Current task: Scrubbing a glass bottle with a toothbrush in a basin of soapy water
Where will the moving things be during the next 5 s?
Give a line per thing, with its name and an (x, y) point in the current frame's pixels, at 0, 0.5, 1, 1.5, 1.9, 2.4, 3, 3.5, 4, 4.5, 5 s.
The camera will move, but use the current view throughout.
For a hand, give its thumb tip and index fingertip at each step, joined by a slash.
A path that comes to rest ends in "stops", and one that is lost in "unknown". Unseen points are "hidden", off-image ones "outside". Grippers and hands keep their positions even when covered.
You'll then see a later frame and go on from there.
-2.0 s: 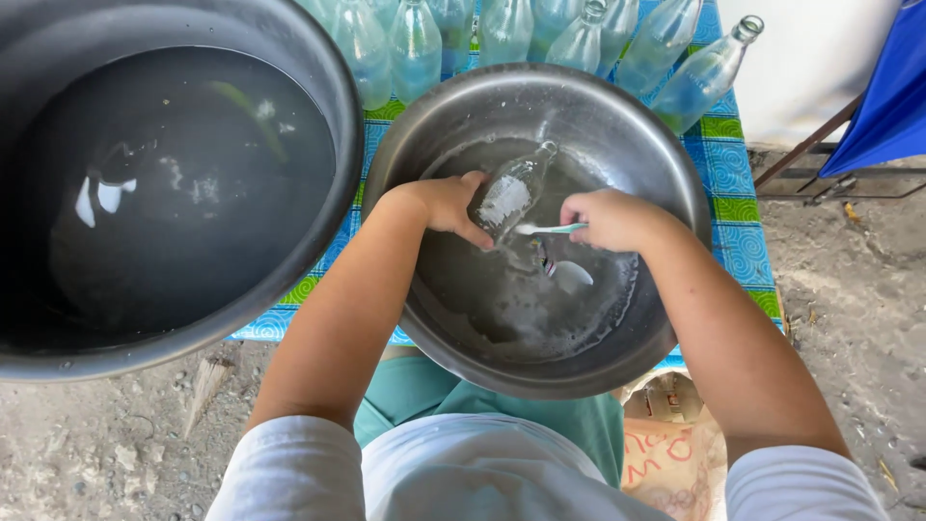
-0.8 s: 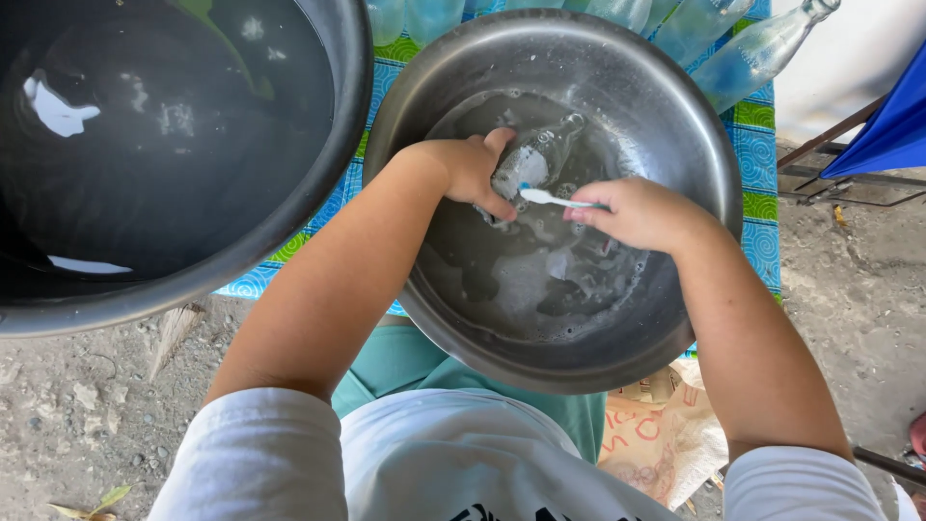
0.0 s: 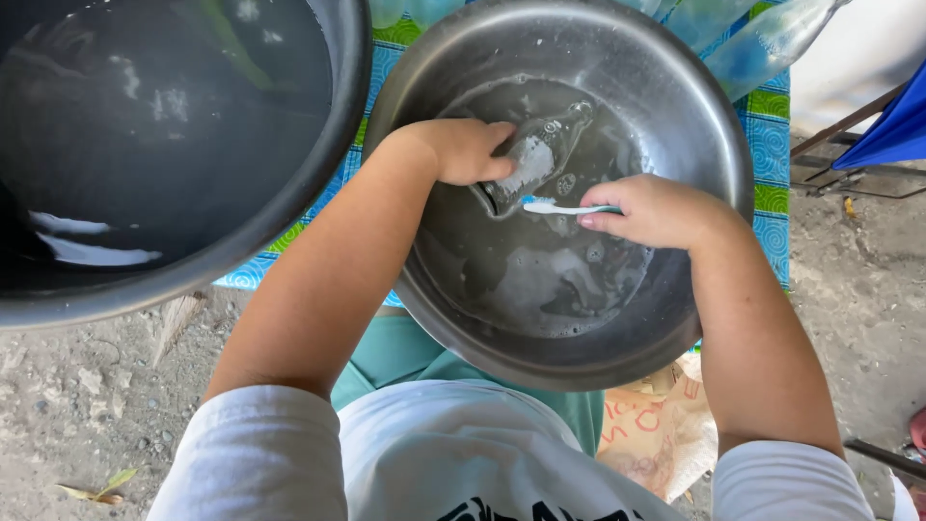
clear glass bottle: (532, 156) (536, 162) (539, 171) (552, 160) (553, 162) (554, 167) (557, 170) (559, 169) (556, 170) (559, 173) (563, 165)
white and green toothbrush: (605, 210) (600, 205) (614, 166) (599, 205) (600, 199) (603, 196) (604, 202) (610, 194) (603, 199) (603, 209) (605, 215)
left hand: (515, 167)/(503, 130) (518, 203)/(497, 141) (530, 217)/(528, 117) (542, 219)/(513, 140) (543, 215)/(508, 153) (541, 214)/(507, 166) (542, 219)/(504, 171) (545, 219)/(505, 172) (539, 222)/(502, 174) (540, 226)/(503, 177) (533, 229)/(502, 171)
right hand: (589, 222)/(588, 219) (594, 212)/(585, 199) (602, 162)/(595, 175) (564, 191)/(571, 217) (569, 180)/(579, 212) (571, 184)/(581, 205) (570, 185)/(578, 208) (576, 177)/(587, 204) (567, 185)/(578, 210) (560, 185)/(576, 226) (554, 196)/(572, 229)

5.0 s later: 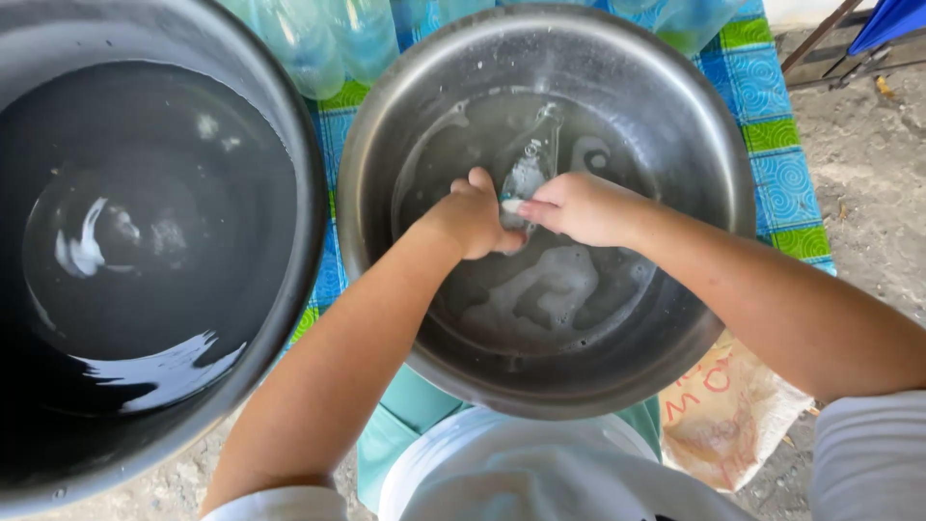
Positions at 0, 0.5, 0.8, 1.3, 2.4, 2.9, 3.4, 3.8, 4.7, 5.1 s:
clear glass bottle: (530, 169) (531, 166) (530, 174) (528, 171) (527, 185) (528, 180) (528, 175) (528, 178) (531, 204) (498, 192)
white and green toothbrush: (582, 211) (581, 212) (584, 200) (578, 204) (583, 198) (580, 211) (578, 215) (588, 179) (624, 179) (618, 177)
left hand: (521, 243)/(474, 196) (524, 240)/(476, 194) (525, 240)/(476, 197) (522, 241)/(472, 192) (528, 254)/(472, 205) (531, 249)/(475, 201) (531, 248)/(473, 199) (533, 246)/(474, 200) (513, 269)/(465, 249) (526, 130)/(463, 109)
right hand: (524, 211)/(555, 235) (523, 213)/(552, 237) (529, 197)/(556, 224) (523, 209)/(557, 227) (523, 197)/(553, 221) (528, 210)/(555, 237) (526, 216)/(556, 243) (543, 168)/(571, 202) (590, 183)/(607, 159) (608, 182)/(599, 180)

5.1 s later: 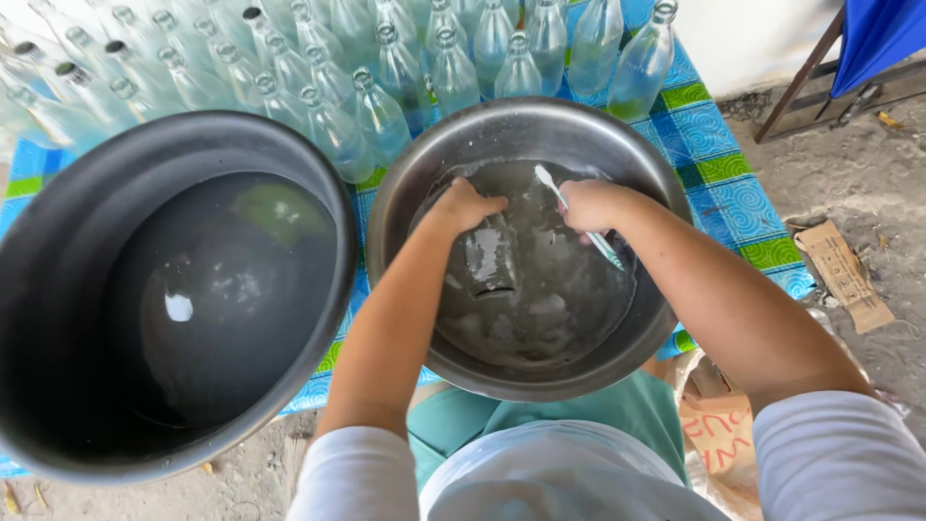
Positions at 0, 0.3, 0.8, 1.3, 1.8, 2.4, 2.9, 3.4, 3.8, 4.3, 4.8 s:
clear glass bottle: (489, 243) (480, 242) (470, 248) (489, 263) stops
white and green toothbrush: (580, 219) (573, 208) (564, 186) (538, 227) (517, 267) (508, 259) (512, 250) (511, 247) (512, 245) (523, 228) (524, 232)
left hand: (502, 191)/(456, 183) (495, 188)/(497, 197) (463, 190)/(469, 202) (481, 205)/(481, 216) (484, 205)/(480, 218) (474, 209)/(461, 206) (475, 211)/(458, 202) stops
right hand: (572, 223)/(567, 223) (563, 208)/(564, 198) (553, 192)/(558, 197) (524, 232)/(496, 217) (494, 283)/(486, 288) (493, 273)/(485, 284) (489, 259)/(484, 274) (482, 260)/(481, 276) (488, 258)/(483, 266) (497, 239)/(488, 248) (485, 245)/(491, 254)

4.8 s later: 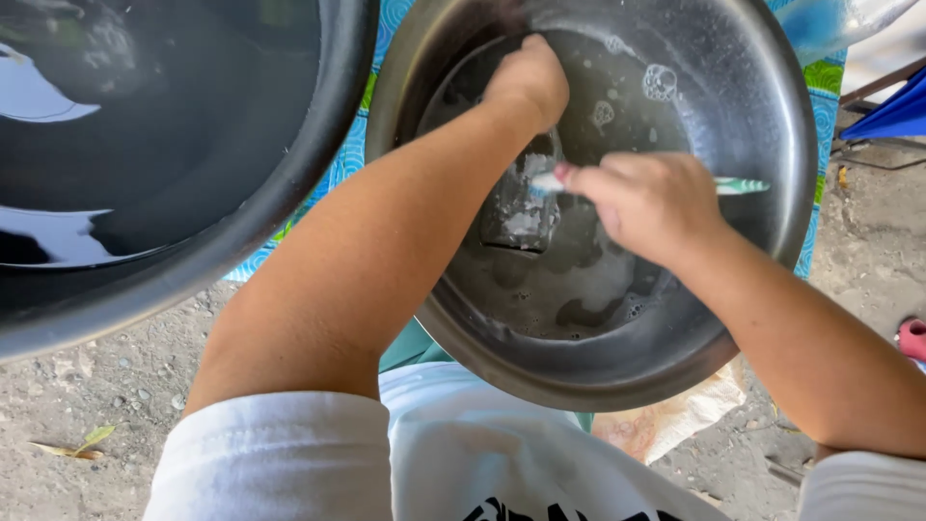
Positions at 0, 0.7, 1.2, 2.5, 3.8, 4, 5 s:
clear glass bottle: (525, 181) (528, 177) (529, 176) (518, 187) (545, 127) (547, 114) (549, 90)
white and green toothbrush: (648, 184) (631, 208) (631, 195) (671, 162) (700, 141) (693, 144) (623, 136)
left hand: (540, 98)/(525, 66) (539, 96)/(529, 62) (541, 94)/(524, 61) (580, 101)/(553, 93) (541, 170)/(492, 107) (558, 169)/(508, 89) (536, 158)/(523, 42)
right hand: (581, 169)/(578, 183) (578, 209)/(559, 207) (578, 185)/(563, 194) (628, 151)/(633, 127) (679, 107)/(671, 103) (666, 117)/(662, 103) (556, 127)/(569, 127)

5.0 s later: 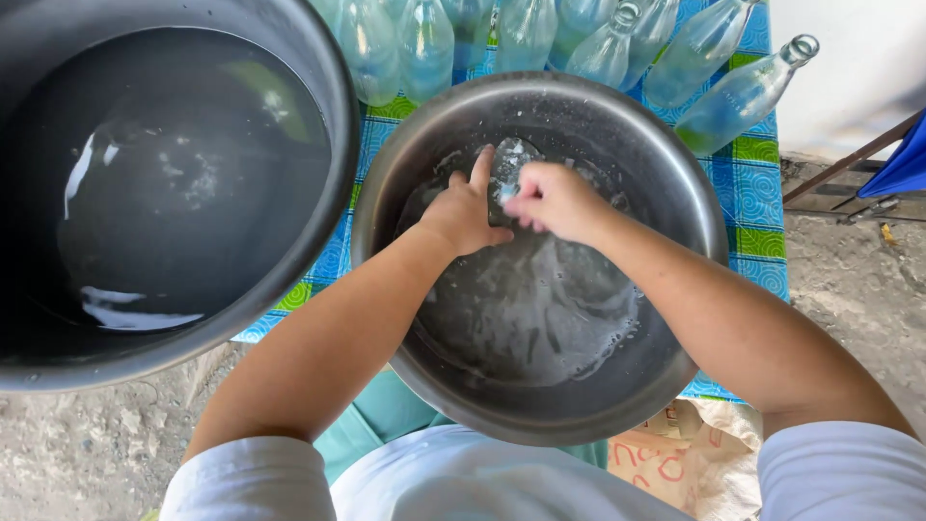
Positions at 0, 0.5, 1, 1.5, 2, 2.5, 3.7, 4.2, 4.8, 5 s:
clear glass bottle: (506, 181) (512, 198) (509, 198) (514, 190) (510, 193) (511, 195) (514, 203) stops
white and green toothbrush: (567, 207) (587, 197) (570, 205) (582, 190) (567, 201) (568, 201) (601, 207) (600, 214) (594, 217) (591, 221)
left hand: (506, 233)/(480, 151) (499, 253)/(496, 162) (507, 241)/(486, 165) (508, 243)/(493, 159) (503, 242)/(488, 167) (504, 246)/(490, 164) (512, 252)/(494, 173) stops
right hand: (510, 208)/(522, 206) (527, 195)/(543, 191) (519, 203)/(536, 206) (526, 189)/(550, 189) (512, 205)/(537, 207) (513, 203)/(541, 206) (527, 199)/(552, 200) (526, 210)/(552, 211) (517, 213)/(546, 215) (511, 222)/(541, 221)

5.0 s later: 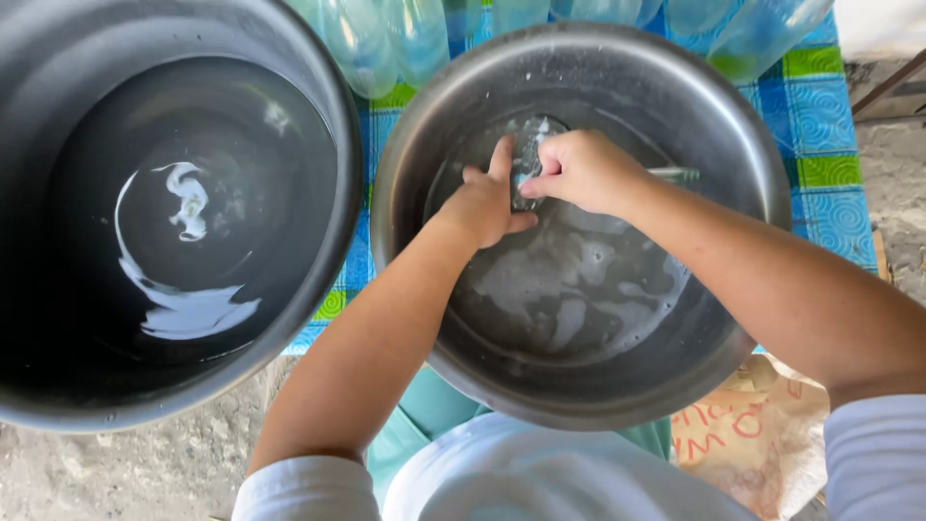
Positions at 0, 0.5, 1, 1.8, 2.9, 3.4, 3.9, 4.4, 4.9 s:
clear glass bottle: (531, 168) (529, 170) (529, 169) (528, 178) (527, 181) (532, 183) (535, 190) stops
left hand: (535, 223)/(502, 141) (527, 228)/(500, 143) (527, 228)/(503, 143) (532, 228)/(495, 153) (533, 226)/(489, 159) (517, 241)/(498, 181) (517, 232)/(485, 169) (520, 231)/(488, 166) (518, 224)/(485, 159)
right hand: (523, 193)/(555, 185) (520, 201)/(555, 196) (532, 191)/(566, 187) (538, 171)/(568, 165) (525, 187)/(556, 181) (532, 159)/(556, 158) (533, 164)/(563, 165) (525, 174)/(555, 172) (514, 185)/(543, 180)

